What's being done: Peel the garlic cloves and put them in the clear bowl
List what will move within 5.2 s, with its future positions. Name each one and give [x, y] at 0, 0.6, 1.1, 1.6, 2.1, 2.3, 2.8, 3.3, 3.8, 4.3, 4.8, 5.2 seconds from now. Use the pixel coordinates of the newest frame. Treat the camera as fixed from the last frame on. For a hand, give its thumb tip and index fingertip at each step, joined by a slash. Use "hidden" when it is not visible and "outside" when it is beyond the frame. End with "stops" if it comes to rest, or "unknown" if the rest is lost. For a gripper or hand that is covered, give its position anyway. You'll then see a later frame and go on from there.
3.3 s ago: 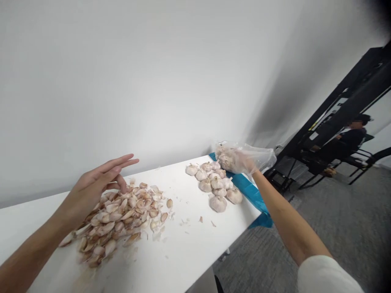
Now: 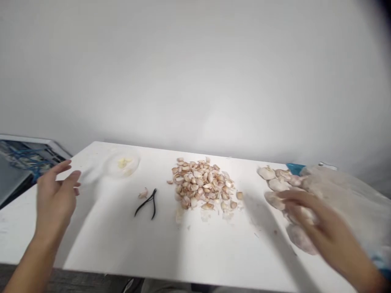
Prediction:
black nippers: [148, 203] [148, 203] [148, 203] [154, 210] [167, 218] [169, 215] [219, 200] [213, 183] [210, 185] [211, 188] [207, 181] [208, 184]
garlic clove: [144, 195] [144, 195] [147, 197] [150, 200] [152, 200] [152, 200] [191, 183] [191, 178] [198, 180] [201, 181] [198, 179] [194, 177]
clear plastic bowl: [123, 164] [127, 168] [138, 173] stops
right hand: [294, 207]/[281, 195] [162, 203]/[158, 199] [154, 206]/[145, 203] [150, 214]/[159, 201] [170, 228]/[172, 216] [168, 221]/[173, 217] [214, 204]/[210, 194] [210, 181]/[210, 187] [199, 180]/[196, 185] [201, 183]/[202, 192] [203, 186]/[200, 186] [207, 190]/[207, 181]

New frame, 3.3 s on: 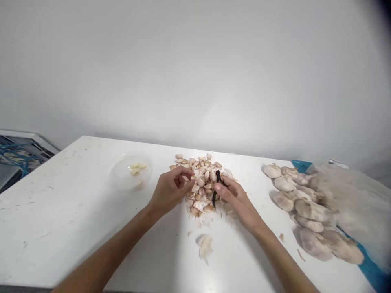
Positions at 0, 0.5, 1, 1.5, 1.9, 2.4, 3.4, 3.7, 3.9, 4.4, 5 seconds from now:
black nippers: [217, 186] [214, 188] [215, 192] [210, 182] [211, 185] [212, 190] [214, 191] [214, 190] [214, 190] [211, 189] [217, 183]
garlic clove: [192, 178] [199, 181] [203, 182] [199, 179] [195, 177] [196, 179] [198, 181] [199, 181] [199, 181] [200, 183] [199, 179]
left hand: [195, 180]/[193, 178] [196, 184]/[201, 178] [197, 184]/[203, 179] [196, 180]/[192, 175] [196, 180]/[192, 174] [198, 183]/[193, 179] [199, 186]/[196, 178] [199, 186]/[197, 178] [199, 186]/[196, 178] [200, 187]/[199, 181] [199, 183]/[197, 179]
right hand: [214, 183]/[214, 189] [201, 182]/[197, 186] [204, 185]/[204, 194] [205, 188]/[202, 187] [210, 192]/[210, 182] [211, 194]/[207, 183] [215, 196]/[210, 183] [215, 196]/[210, 183] [216, 196]/[210, 183] [214, 196]/[210, 191] [214, 192]/[212, 188]

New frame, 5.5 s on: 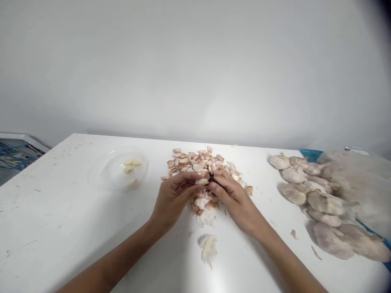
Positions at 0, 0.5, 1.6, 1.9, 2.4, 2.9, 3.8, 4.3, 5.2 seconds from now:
black nippers: [211, 177] [209, 184] [215, 213] [210, 208] [210, 184] [217, 184] [213, 185] [210, 188] [214, 187]
garlic clove: [202, 181] [204, 186] [208, 197] [203, 192] [195, 177] [191, 174] [193, 176] [190, 172] [194, 177]
left hand: [204, 184]/[201, 179] [206, 190]/[206, 185] [210, 200]/[208, 194] [204, 194]/[202, 190] [195, 181]/[193, 176] [194, 178]/[190, 173] [195, 179]/[192, 174] [191, 175]/[188, 171] [195, 178]/[192, 175]
right hand: [212, 182]/[210, 195] [212, 186]/[206, 200] [210, 230]/[205, 233] [214, 189]/[200, 219] [217, 186]/[204, 188] [218, 190]/[217, 174] [219, 192]/[215, 179] [217, 194]/[212, 179] [216, 193]/[217, 177]

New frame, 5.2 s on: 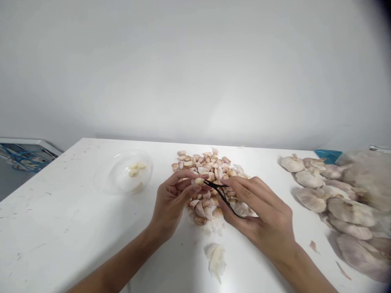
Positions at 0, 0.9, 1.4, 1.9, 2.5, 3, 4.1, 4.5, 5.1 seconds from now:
black nippers: [221, 192] [220, 193] [221, 193] [221, 194] [220, 194] [218, 194] [214, 189] [211, 191] [218, 188]
garlic clove: [199, 181] [198, 183] [197, 181] [198, 183] [198, 185] [198, 185] [186, 171] [182, 167] [196, 174]
left hand: [200, 183]/[197, 179] [200, 183]/[196, 181] [198, 182]/[195, 179] [201, 184]/[195, 181] [201, 186]/[196, 182] [200, 185]/[196, 181] [186, 171]/[193, 171] [184, 168]/[186, 167] [195, 176]/[194, 173]
right hand: [223, 198]/[224, 182] [225, 200]/[224, 187] [226, 199]/[225, 185] [225, 199]/[224, 185] [225, 202]/[223, 189] [223, 203]/[216, 188] [218, 198]/[211, 183] [216, 199]/[208, 188] [221, 198]/[217, 182]

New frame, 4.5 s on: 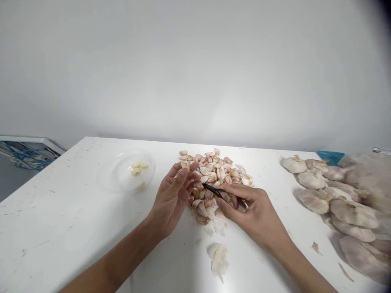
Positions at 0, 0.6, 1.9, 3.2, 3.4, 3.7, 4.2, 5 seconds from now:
garlic clove: [185, 166] [199, 174] [198, 177] [195, 176] [196, 176] [197, 179] [199, 181] [196, 177]
left hand: [187, 167]/[189, 166] [198, 175]/[197, 173] [200, 179]/[201, 169] [191, 174]/[188, 179] [193, 177]/[188, 179] [196, 179]/[190, 182] [198, 180]/[191, 185] [196, 176]/[190, 185]
right hand: [219, 199]/[211, 187] [224, 197]/[220, 182] [221, 200]/[215, 188] [220, 195]/[217, 182] [220, 198]/[217, 184] [220, 198]/[218, 183] [221, 196]/[218, 183] [220, 197]/[212, 185]

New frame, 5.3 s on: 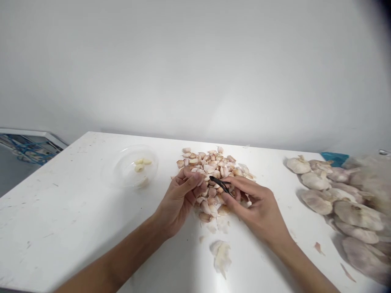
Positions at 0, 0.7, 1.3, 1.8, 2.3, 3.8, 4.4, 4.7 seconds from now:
black nippers: [221, 185] [223, 187] [223, 189] [223, 189] [223, 186] [224, 188] [225, 186] [230, 182]
garlic clove: [200, 173] [206, 177] stops
left hand: [202, 174]/[193, 182] [211, 181]/[201, 181] [208, 183]/[202, 176] stops
right hand: [224, 192]/[219, 182] [228, 195]/[228, 180] [227, 197]/[225, 184] [227, 197]/[220, 184] [225, 194]/[219, 183] [228, 198]/[224, 186] [228, 195]/[222, 181] [234, 194]/[230, 178]

